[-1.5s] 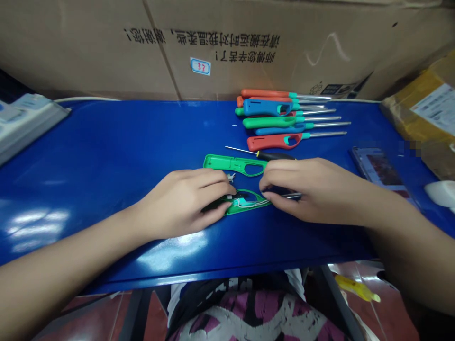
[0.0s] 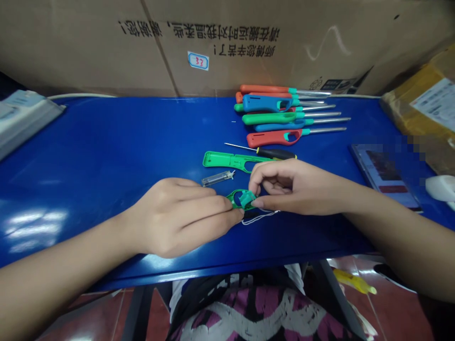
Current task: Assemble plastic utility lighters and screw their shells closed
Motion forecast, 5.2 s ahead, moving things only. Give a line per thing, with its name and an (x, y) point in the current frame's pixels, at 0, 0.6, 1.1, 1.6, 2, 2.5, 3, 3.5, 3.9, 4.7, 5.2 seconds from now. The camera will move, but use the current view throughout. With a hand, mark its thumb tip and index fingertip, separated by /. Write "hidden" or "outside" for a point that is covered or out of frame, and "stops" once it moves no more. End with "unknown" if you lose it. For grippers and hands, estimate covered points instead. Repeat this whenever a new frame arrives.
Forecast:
teal plastic trigger: (246, 199) (234, 202) (236, 200) (236, 193) (250, 185) (256, 195) (255, 194) (255, 196) (250, 196) (250, 193) (249, 192)
left hand: (228, 218)/(240, 213) (229, 222)/(238, 219) (230, 214)/(223, 211) (229, 209)/(225, 209) (226, 203)/(223, 201) (227, 200)/(222, 200) (229, 199)/(223, 197) (228, 199)/(225, 197) (231, 203)/(228, 200) (227, 201)/(233, 194) (230, 213)/(231, 194)
right hand: (252, 204)/(253, 198) (243, 200)/(238, 194) (239, 204)/(228, 201) (238, 198)/(233, 195) (251, 188)/(253, 190) (253, 195)/(256, 199) (252, 195)/(256, 200) (251, 196)/(254, 201) (246, 195)/(246, 201) (244, 190)/(244, 195) (243, 189)/(242, 193)

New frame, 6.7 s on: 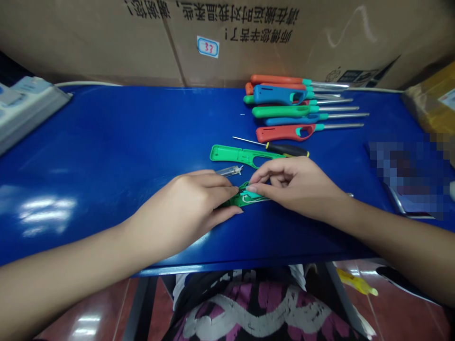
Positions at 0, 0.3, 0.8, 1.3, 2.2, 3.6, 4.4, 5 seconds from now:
green lighter shell half with wiring: (237, 198) (237, 198) (238, 198) (237, 196) (237, 193) (242, 192) (248, 186) (246, 186)
left hand: (239, 210)/(239, 197) (240, 210)/(239, 199) (240, 208)/(238, 200) (239, 209)/(237, 196) (237, 206)/(238, 191) (227, 203)/(249, 183) (231, 199)/(249, 181) (226, 197)/(248, 182)
right hand: (248, 189)/(252, 190) (248, 188)/(252, 191) (249, 189)/(252, 188) (259, 196)/(263, 198) (252, 194)/(259, 193) (249, 187)/(269, 192) (285, 195)/(290, 193) (282, 183)/(277, 188)

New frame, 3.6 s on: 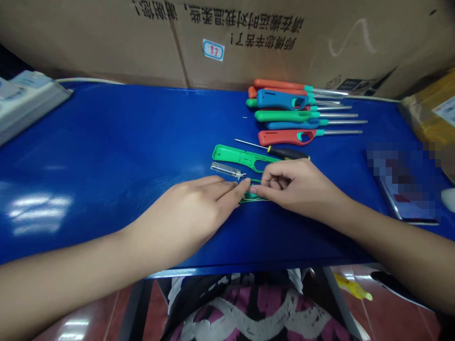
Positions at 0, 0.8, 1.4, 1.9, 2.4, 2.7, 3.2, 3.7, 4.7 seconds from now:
metal lighter nozzle tube: hidden hidden hidden hidden hidden hidden (291, 193) (299, 185) (317, 170)
left hand: (229, 205)/(252, 186) (233, 201)/(251, 183) (228, 199)/(250, 185) (226, 200)/(248, 186) (225, 203)/(248, 188) (227, 203)/(250, 190) (237, 205)/(248, 197) stops
right hand: (250, 190)/(270, 196) (286, 199)/(291, 197) (284, 186)/(278, 192) (283, 191)/(284, 202) (277, 192)/(276, 197) (276, 194)/(281, 204) (274, 198)/(269, 195) (271, 206)/(269, 209) (268, 192)/(259, 196)

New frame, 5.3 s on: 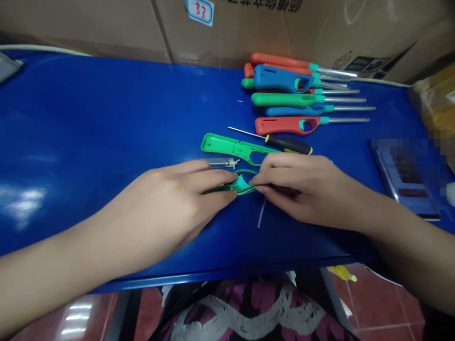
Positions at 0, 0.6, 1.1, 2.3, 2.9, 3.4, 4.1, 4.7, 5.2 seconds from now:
clear gas tank with valve: (220, 163) (220, 163) (220, 163) (226, 182) (233, 176) stops
left hand: (223, 207)/(239, 198) (226, 208)/(240, 197) (228, 204)/(236, 188) (221, 187)/(229, 188) (226, 182)/(235, 176) (227, 183)/(236, 175) (226, 184)/(238, 176) stops
right hand: (264, 186)/(257, 193) (273, 186)/(269, 193) (273, 187)/(277, 192) (261, 193)/(250, 192) (261, 177)/(261, 182) (262, 177)/(262, 185) (261, 176)/(262, 186) stops

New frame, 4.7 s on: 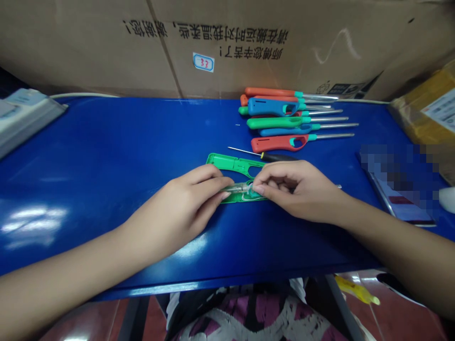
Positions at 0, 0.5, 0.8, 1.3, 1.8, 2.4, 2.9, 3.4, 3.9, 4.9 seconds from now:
clear gas tank with valve: (235, 189) (235, 189) (237, 188) (236, 184) (236, 186) (237, 187) (236, 186) (228, 196) (226, 196) (224, 197)
left hand: (229, 194)/(239, 187) (229, 195)/(239, 189) (228, 196)/(239, 190) (228, 190)/(238, 183) (228, 191)/(238, 185) (226, 193)/(237, 183) (226, 191)/(237, 183) (221, 199)/(227, 193) (217, 198)/(224, 195) (221, 201)/(218, 203)
right hand: (254, 188)/(256, 195) (254, 189)/(257, 197) (254, 189)/(256, 196) (252, 185)/(255, 187) (250, 188)/(253, 189) (250, 183)/(258, 193) (253, 184)/(255, 192) (258, 202)/(250, 185) (259, 201)/(251, 186) (256, 225)/(234, 198)

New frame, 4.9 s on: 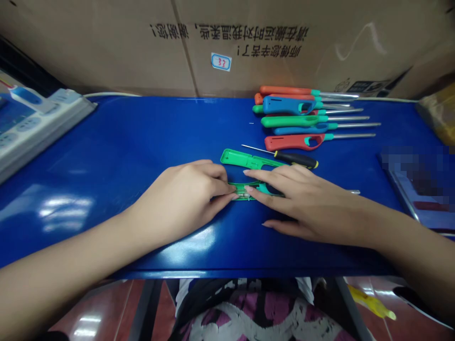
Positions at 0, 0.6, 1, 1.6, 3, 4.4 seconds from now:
green lighter shell half with wiring: (243, 192) (246, 191) (247, 191) (254, 191) stops
left hand: (234, 195)/(231, 198) (230, 195)/(234, 194) (229, 195)/(234, 192) (246, 203)/(260, 195) (244, 203)/(259, 196) (242, 203)/(259, 195)
right hand: (268, 221)/(247, 194) (272, 220)/(253, 182) (270, 226)/(254, 181) (285, 197)/(275, 199) (270, 194)/(269, 196) (291, 192)/(282, 194)

